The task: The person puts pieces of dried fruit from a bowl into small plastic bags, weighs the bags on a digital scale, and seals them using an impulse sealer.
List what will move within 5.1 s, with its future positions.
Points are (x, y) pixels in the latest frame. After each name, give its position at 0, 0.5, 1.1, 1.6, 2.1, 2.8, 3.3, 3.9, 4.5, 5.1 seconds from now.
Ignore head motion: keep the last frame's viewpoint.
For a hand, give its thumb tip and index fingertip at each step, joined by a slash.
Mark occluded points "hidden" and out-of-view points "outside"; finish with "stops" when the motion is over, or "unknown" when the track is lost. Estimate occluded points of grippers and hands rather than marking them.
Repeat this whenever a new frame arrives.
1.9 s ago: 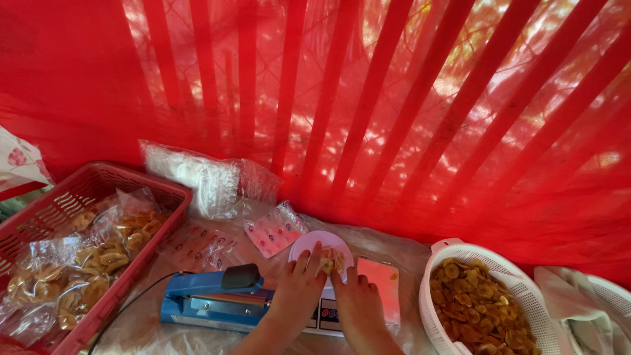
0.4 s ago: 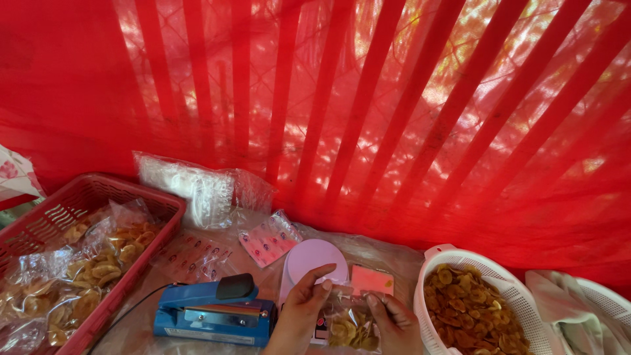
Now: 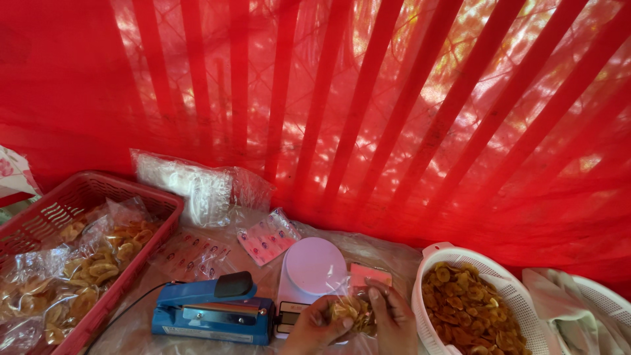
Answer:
clear bag of dried fruit: (353, 311) (346, 309) (339, 314) (326, 315) (315, 287) (221, 275) stops
left hand: (348, 318)/(350, 303) (339, 324)/(342, 301) (318, 291)/(329, 295) (309, 289)/(323, 293) (266, 322)/(269, 304) (209, 335)/(212, 319) (199, 321)/(198, 313) (202, 320)/(191, 311) (209, 321)/(192, 311) (211, 322)/(200, 310)
right hand: (374, 294)/(367, 286) (377, 289)/(370, 283) (372, 290)/(358, 284) (357, 292)/(344, 283) (323, 267)/(316, 264) (236, 328)/(210, 320) (247, 328)/(224, 318) (245, 333)/(227, 319) (273, 277)/(264, 258) (256, 331)/(238, 310)

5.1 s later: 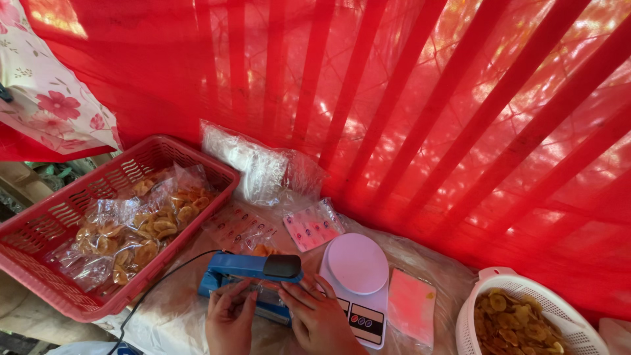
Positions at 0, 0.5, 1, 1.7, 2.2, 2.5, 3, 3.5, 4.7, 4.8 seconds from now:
left hand: (253, 295)/(245, 282) (258, 296)/(241, 280) (258, 298)/(238, 279) (257, 297)/(235, 281) (241, 303)/(219, 295) (251, 297)/(255, 300) (255, 302)/(233, 297) (262, 298)/(256, 292) (269, 291)/(256, 287) (269, 291)/(256, 287)
right hand: (294, 314)/(281, 291) (293, 318)/(284, 294) (322, 267)/(314, 247) (295, 298)/(284, 278) (297, 297)/(287, 282) (304, 294)/(290, 282) (309, 292)/(291, 283) (299, 300)/(288, 282) stops

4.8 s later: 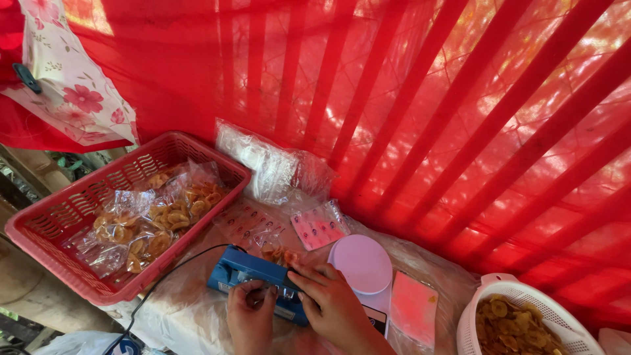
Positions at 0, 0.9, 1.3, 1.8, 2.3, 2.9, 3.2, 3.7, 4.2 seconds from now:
clear bag of dried fruit: (276, 254) (277, 255) (276, 255) (275, 255) (275, 255) (331, 312) (348, 330) (339, 333) (343, 334)
left hand: (274, 287)/(261, 283) (255, 291)/(264, 292) (269, 289)/(273, 298) (269, 289)/(272, 298) (268, 291)/(271, 300) (333, 293)/(338, 302) (340, 302)/(330, 277) (328, 321)/(332, 308) (329, 314)/(337, 318)
right hand: (300, 297)/(290, 274) (300, 296)/(292, 277) (309, 290)/(290, 278) (309, 290)/(292, 277) (303, 285)/(290, 275) (328, 317)/(337, 280) (355, 316)/(349, 302) (344, 327)/(339, 313) (382, 311)/(369, 313)

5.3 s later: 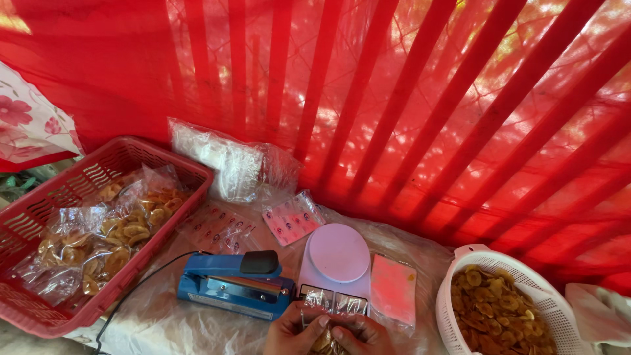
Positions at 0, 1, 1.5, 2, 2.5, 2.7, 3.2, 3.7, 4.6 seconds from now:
clear bag of dried fruit: (330, 332) (127, 204) stops
small clear plastic bag: hidden hidden hidden (394, 293) (395, 321) (408, 318) (394, 337) (397, 341) (364, 309)
left hand: (323, 320)/(322, 313) (124, 191)/(81, 172) (385, 324)/(386, 316) (387, 307)/(386, 305) (391, 308)/(391, 292) (378, 328)/(392, 291) (376, 323)/(367, 332) (389, 330)/(369, 338) (364, 304)/(355, 306)
right hand: (339, 330)/(334, 321) (403, 319)/(405, 302) (402, 319)/(401, 301) (391, 323)/(393, 301) (417, 322)/(413, 314) (441, 308)/(437, 304) (426, 328)/(421, 324) (388, 339)/(405, 332) (362, 309)/(369, 297)

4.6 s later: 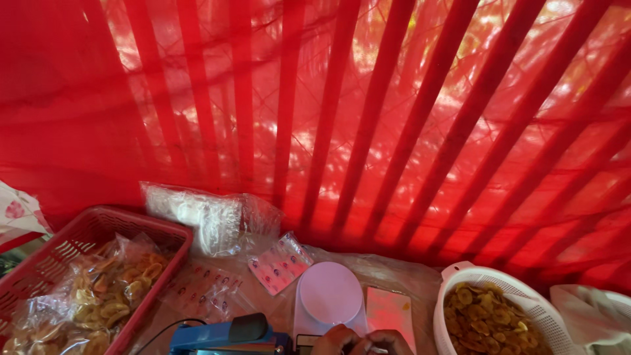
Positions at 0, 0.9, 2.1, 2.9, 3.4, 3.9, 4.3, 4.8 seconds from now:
small clear plastic bag: (367, 346) (406, 353) (415, 333) (411, 328) (402, 327) (402, 324) (400, 323) (392, 315)
handful of dried fruit slices: hidden hidden (547, 350) (436, 309) (416, 318) (408, 311) (400, 316) hidden
left hand: (367, 341)/(358, 345) (399, 344)/(407, 331) (406, 327)/(418, 310) (404, 327)/(413, 311) (407, 332)/(406, 306) (407, 325)/(402, 301) (404, 324)/(402, 302) (394, 314)/(392, 285)
right hand: (365, 345)/(370, 331) (470, 347)/(465, 328) (531, 353)/(528, 337) (440, 314)/(432, 299) (411, 322)/(403, 305) (408, 318)/(401, 300) (399, 316)/(402, 302) (404, 315)/(395, 301)

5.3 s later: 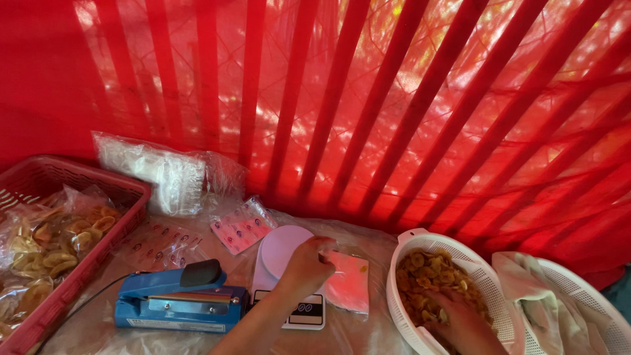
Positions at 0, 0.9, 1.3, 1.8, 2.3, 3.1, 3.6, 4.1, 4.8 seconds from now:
small clear plastic bag: (333, 264) (354, 282) (351, 281) (352, 268) (337, 263) (343, 274) (343, 277) (348, 281) (339, 276)
handful of dried fruit slices: (434, 309) (369, 267) (355, 279) (352, 266) (333, 266) hidden hidden hidden hidden
handful of dried fruit slices: hidden hidden hidden hidden hidden hidden (452, 306) (415, 277) (340, 267)
left hand: (328, 265)/(334, 243) (354, 291)/(358, 267) (351, 285)/(352, 261) (349, 269)/(349, 244) (339, 272)/(336, 247) (340, 282)/(344, 257) (342, 286)/(344, 260) (348, 291)/(351, 264) (337, 280)/(339, 254)
right hand: (429, 324)/(430, 294) (371, 270)/(364, 262) (362, 280)/(355, 263) (408, 271)/(399, 251) (439, 316)/(431, 297) (451, 303)/(447, 289) (448, 314)/(446, 299) (424, 281)/(420, 268) (353, 271)/(348, 256)

